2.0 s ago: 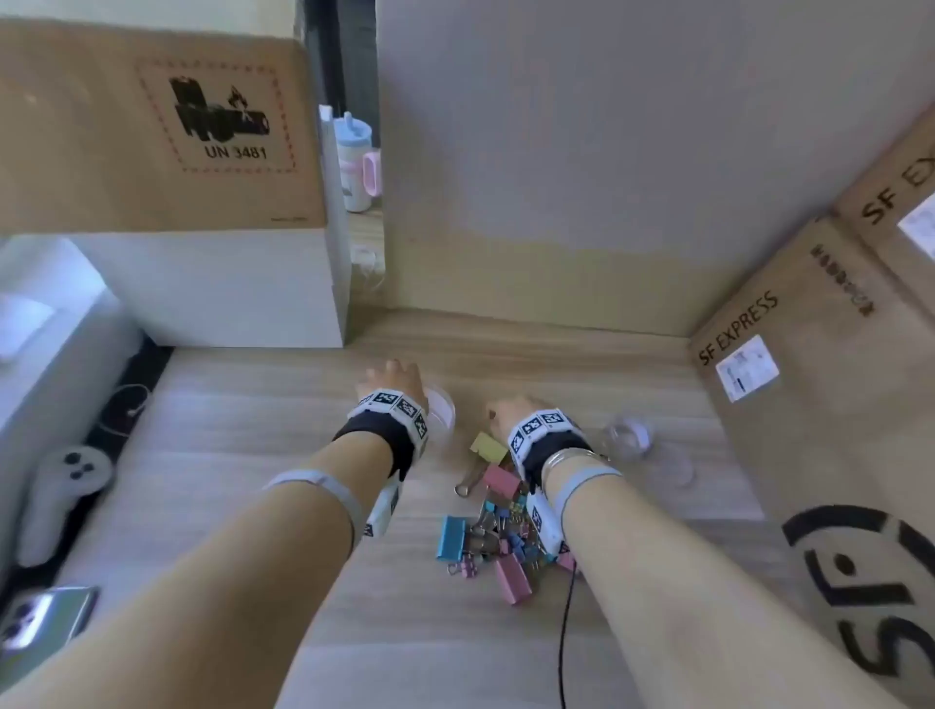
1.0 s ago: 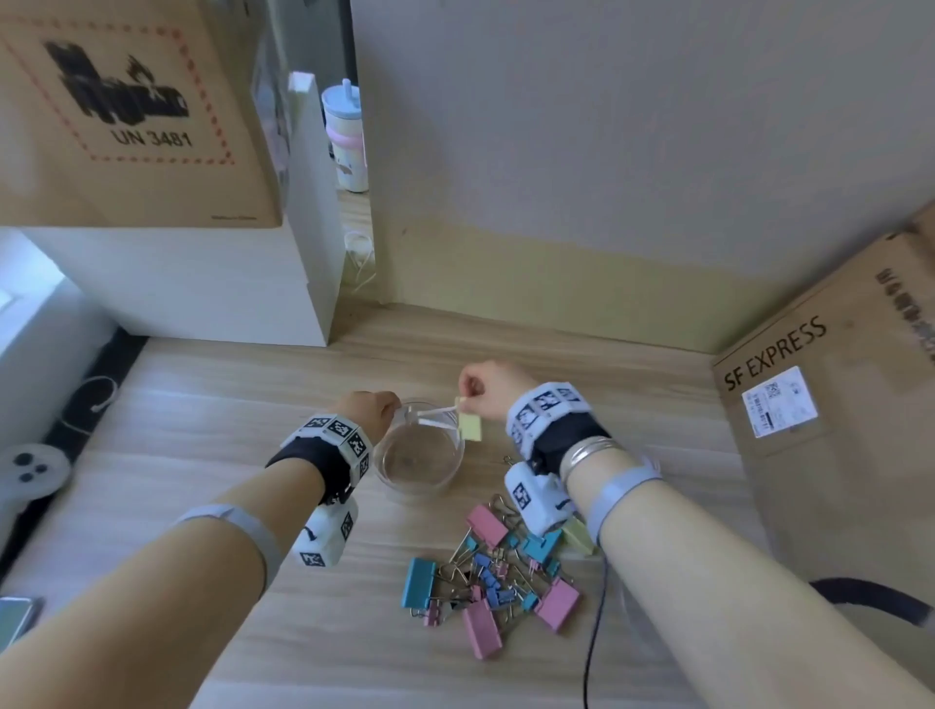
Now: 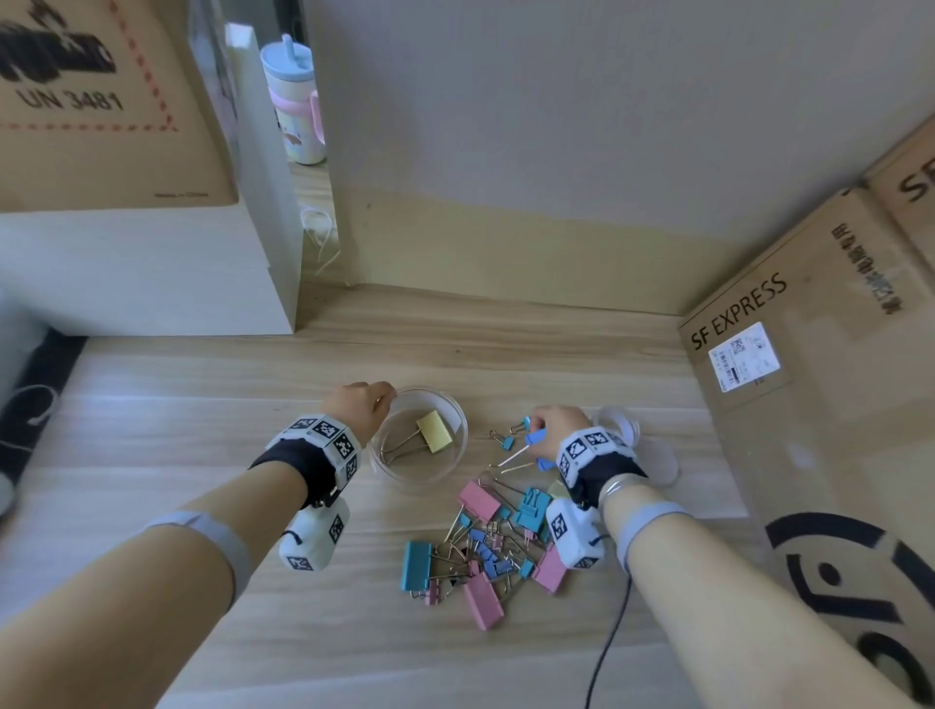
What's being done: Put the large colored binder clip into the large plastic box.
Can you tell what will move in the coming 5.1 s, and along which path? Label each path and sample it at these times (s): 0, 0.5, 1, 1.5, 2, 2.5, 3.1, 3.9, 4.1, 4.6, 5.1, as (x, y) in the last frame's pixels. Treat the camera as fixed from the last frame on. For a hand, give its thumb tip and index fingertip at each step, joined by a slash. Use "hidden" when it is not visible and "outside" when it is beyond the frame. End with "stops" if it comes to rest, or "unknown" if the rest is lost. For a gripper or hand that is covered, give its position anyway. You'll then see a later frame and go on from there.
large clear plastic box: (421, 437) (406, 444) (417, 442) (417, 442) (402, 445) (415, 447) (398, 457) (379, 463) (378, 462) (390, 471) (404, 464)
large blue binder clip: (536, 437) (423, 429) (413, 507) stops
large pink binder clip: (479, 500) (478, 501) (477, 502) (497, 470) (416, 453) (414, 472) stops
large teal binder clip: (533, 509) (533, 509) (533, 509) (533, 509) hidden hidden (419, 460) (387, 490) stops
large teal binder clip: (416, 566) (416, 566) (416, 566) (416, 566) (416, 566) (416, 566) (416, 566) (416, 566) (408, 559) (390, 428) (390, 456)
left hand: (388, 390)/(391, 394) (391, 394)/(394, 401) (386, 395)/(389, 399) (387, 395)/(390, 399) (386, 398)/(390, 403) (385, 403)/(389, 406) (384, 405)/(386, 410) (341, 423)/(348, 425) (341, 422)/(348, 424) (355, 423)/(363, 424) (371, 419)/(377, 422)
right hand: (534, 449)/(538, 440) (427, 433)/(425, 417) (478, 496)/(483, 465) (484, 466)/(493, 467) (409, 438)/(415, 444) (507, 494)/(514, 480) (411, 432)/(419, 433) (410, 545)/(411, 532) (413, 541)/(409, 533) (418, 414)/(414, 407) (459, 417)/(455, 424)

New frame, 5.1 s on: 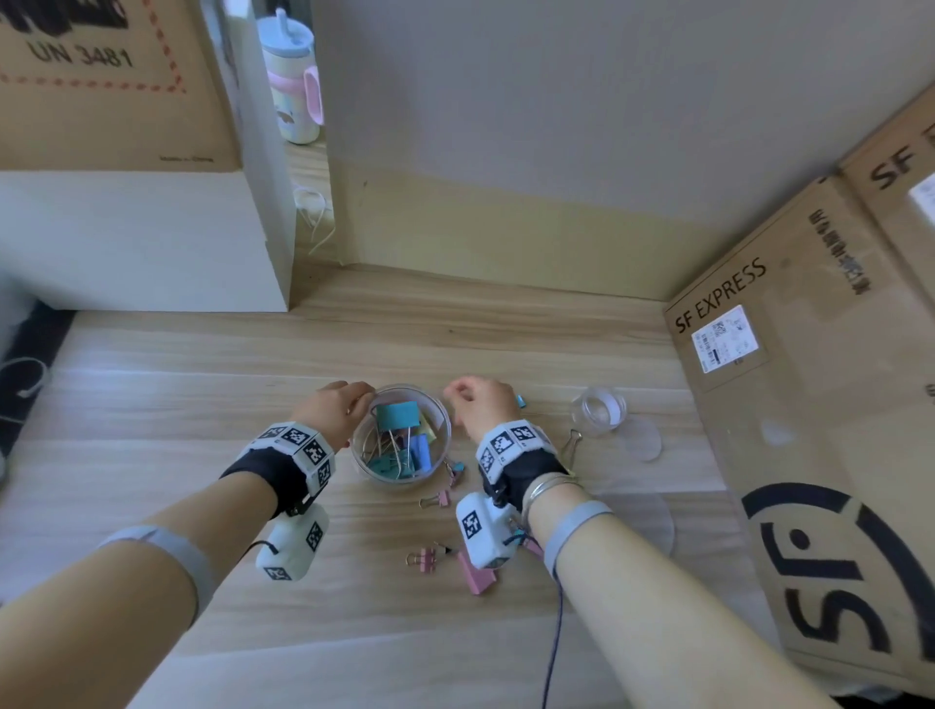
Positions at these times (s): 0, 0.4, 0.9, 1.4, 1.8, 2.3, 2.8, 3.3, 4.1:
large clear plastic box: (400, 437) (407, 435) (400, 440) (409, 436) (401, 447) (397, 470) (393, 472) stops
large yellow binder clip: (545, 467) (542, 465) (412, 425) (385, 498) stops
large pink binder clip: (539, 540) (539, 540) (539, 540) (539, 540) (539, 540) (531, 535) (431, 461) (366, 467) (366, 467)
left hand: (368, 392)/(373, 397) (375, 391)/(379, 396) (377, 391)/(380, 395) (376, 394)/(379, 398) (363, 409)/(367, 412) (354, 436)/(358, 437) (354, 436)/(358, 435) (350, 438)/(354, 441) (349, 443)/(354, 442)
right hand: (455, 390)/(450, 398) (549, 482)/(539, 457) (408, 434)/(393, 406) (479, 433)/(471, 424) (518, 535)/(516, 496) (500, 513)/(501, 503) (441, 415)/(445, 403) (460, 464)/(459, 467) (498, 593)/(468, 564)

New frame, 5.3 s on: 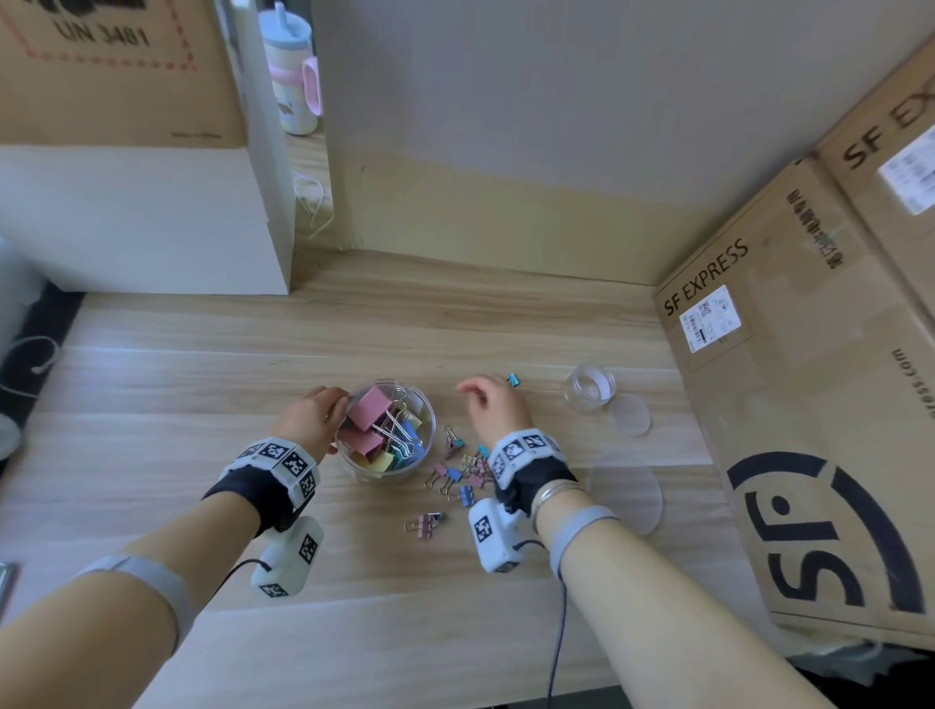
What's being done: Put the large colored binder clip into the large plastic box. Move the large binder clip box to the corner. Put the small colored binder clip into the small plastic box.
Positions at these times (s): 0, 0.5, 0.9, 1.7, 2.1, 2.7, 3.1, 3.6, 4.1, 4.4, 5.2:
large clear plastic box: (386, 430) (393, 426) (395, 423) (381, 422) (383, 416) (404, 376) (420, 282) (421, 268) stops
large clear round lid: (627, 494) (626, 484) (565, 456) (379, 406) (384, 403) (402, 368) (420, 272) (422, 259) stops
small clear plastic box: (589, 387) (589, 387) (589, 387) (589, 387) (589, 387) (589, 387) (589, 387) (589, 387) (578, 381) (540, 409) (527, 414)
left hand: (342, 399)/(349, 404) (351, 397)/(357, 397) (351, 395)/(356, 397) (390, 475)/(358, 386) (394, 468)/(363, 380) (402, 432)/(371, 352) (420, 325)/(386, 265) (419, 306)/(388, 257) (461, 379)/(451, 346) (494, 401)/(514, 372) (485, 388)/(490, 376)
right hand: (472, 393)/(455, 387) (565, 473)/(631, 447) (523, 454)/(578, 415) (359, 459)/(370, 368) (372, 459)/(374, 361) (407, 372)/(436, 331) (448, 290)/(458, 263) (446, 274)/(459, 250) (567, 387)/(573, 360) (537, 423)/(540, 383) (513, 434)/(539, 386)

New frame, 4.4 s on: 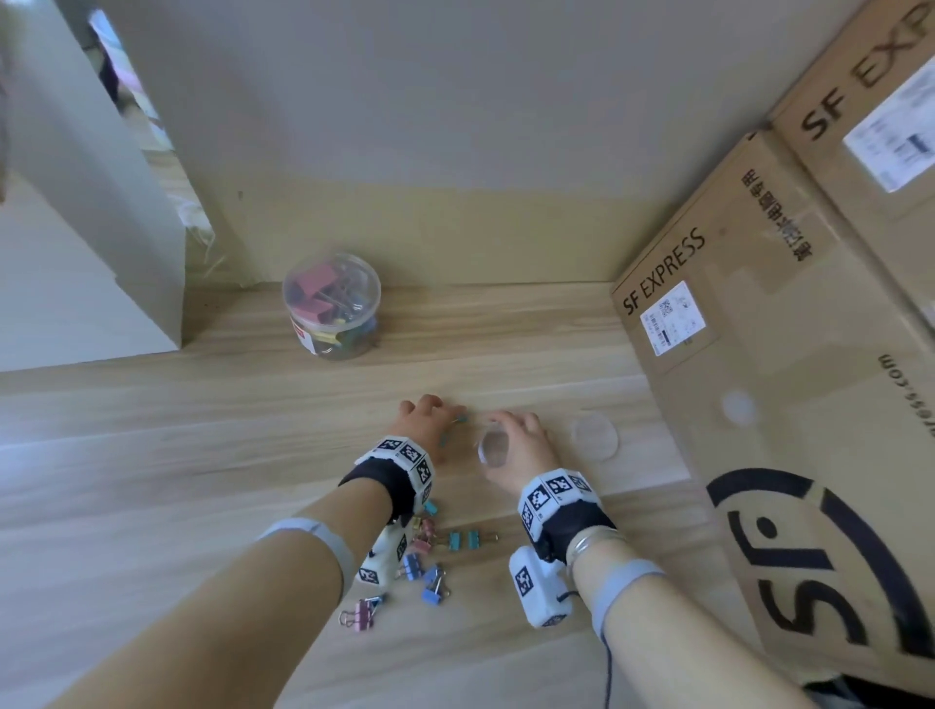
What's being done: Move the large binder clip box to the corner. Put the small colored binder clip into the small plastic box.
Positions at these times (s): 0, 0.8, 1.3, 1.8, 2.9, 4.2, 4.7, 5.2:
small clear plastic box: (494, 444) (480, 452) (465, 446) (456, 456) (436, 467) (335, 451) (351, 468) (346, 477)
pair of small teal binder clips: (459, 418) (428, 427) (437, 444) (448, 464) (448, 464) hidden hidden hidden
small teal binder clips: (463, 541) (463, 541) (463, 541) (463, 541) (463, 541) (385, 488) hidden hidden
left hand: (438, 445)/(459, 406) (426, 431)/(432, 414) (475, 432)/(476, 412) (391, 522)/(411, 496) (425, 501)/(435, 416) (341, 487)/(318, 429) (347, 507)/(331, 445) (339, 514)/(327, 450)
right hand: (487, 467)/(488, 418) (461, 484)/(488, 420) (442, 480)/(477, 414) (439, 493)/(463, 423) (455, 563)/(453, 508) (379, 506)/(375, 482) (382, 480)/(388, 458) (415, 520)/(401, 510)

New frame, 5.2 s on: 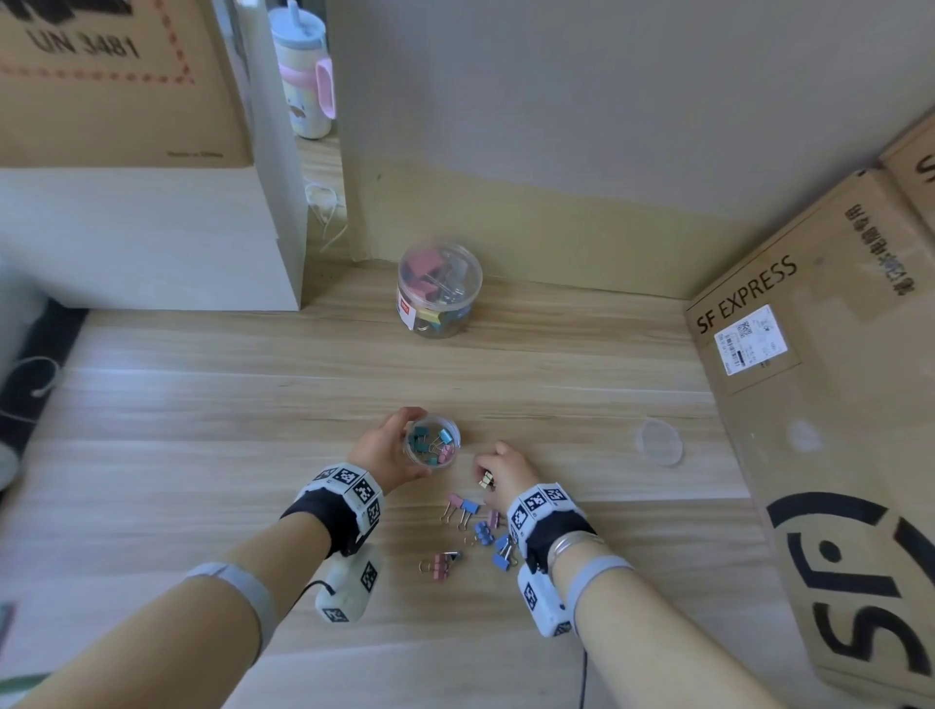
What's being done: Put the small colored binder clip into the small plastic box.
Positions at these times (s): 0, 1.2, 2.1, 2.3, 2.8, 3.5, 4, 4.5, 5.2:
small clear plastic box: (432, 443) (411, 453) (409, 453) (410, 452) (414, 454) (425, 469) (427, 470) (425, 476) (418, 480)
small pink binder clips: (440, 566) (440, 566) (440, 566) (440, 566) (440, 566) (440, 566) (440, 566) (440, 566) (461, 490)
small blue binder clip: hidden hidden hidden hidden hidden (479, 534) (483, 484) (423, 473) hidden
left hand: (430, 473)/(422, 415) (409, 485)/(399, 424) (410, 486)/(398, 425) (411, 486)/(399, 425) (419, 488)/(408, 428) (424, 503)/(416, 441) (425, 504)/(417, 442) (423, 510)/(415, 445) (417, 515)/(410, 449)
right hand: (492, 490)/(479, 480) (461, 501)/(450, 490) (455, 490)/(460, 470) (465, 486)/(461, 486) (436, 449)/(434, 439) (477, 565)/(471, 523) (480, 499)/(472, 487) (441, 536)/(443, 515) (452, 508)/(444, 509)

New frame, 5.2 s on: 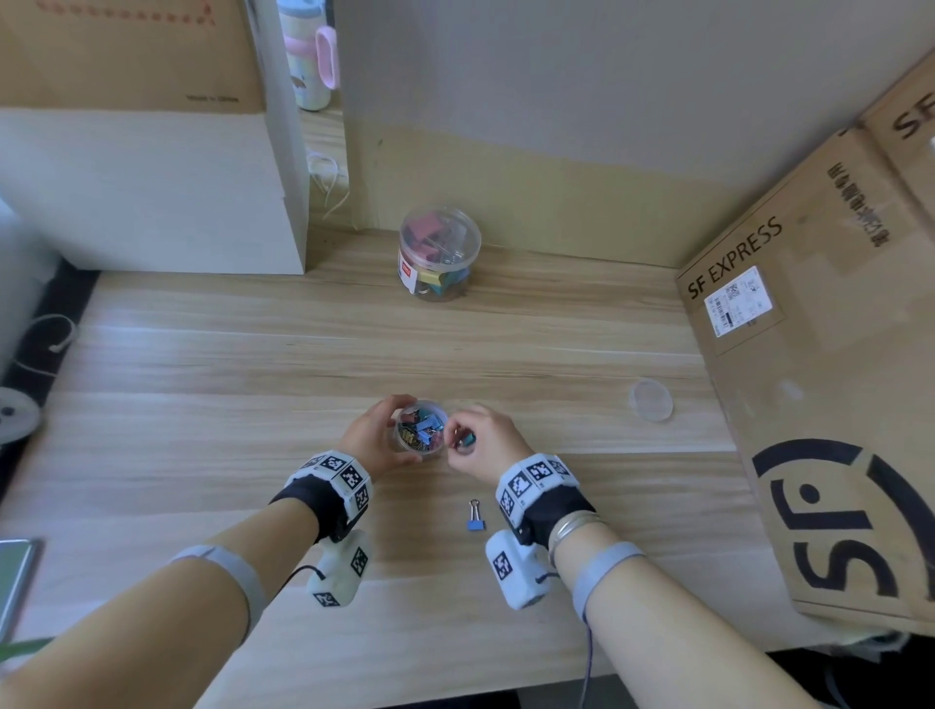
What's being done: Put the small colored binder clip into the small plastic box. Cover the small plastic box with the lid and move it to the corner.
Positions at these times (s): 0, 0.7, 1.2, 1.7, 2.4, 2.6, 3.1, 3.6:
small clear plastic box: (421, 430) (425, 428) (457, 424) (502, 394) (508, 391) (508, 391) (507, 391) (512, 379)
small clear round lid: (650, 399) (650, 399) (650, 399) (655, 393) (526, 377) (520, 380) (519, 380) (522, 370)
small pink binder clips: (462, 437) (419, 425) hidden hidden hidden hidden hidden hidden
small blue binder clip: (476, 523) (475, 521) (488, 424) hidden hidden hidden hidden hidden
left hand: (421, 461)/(413, 402) (424, 462)/(418, 403) (453, 458)/(447, 399) (501, 426)/(493, 373) (516, 419)/(502, 367) (516, 418)/(499, 371) (516, 419)/(501, 371) (511, 401)/(503, 363)
right hand: (454, 451)/(446, 451) (482, 532)/(460, 510) (498, 440)/(492, 439) (607, 399)/(615, 374) (514, 403)/(514, 356) (510, 409)/(503, 361) (494, 383)/(521, 354) (503, 389)/(517, 349)

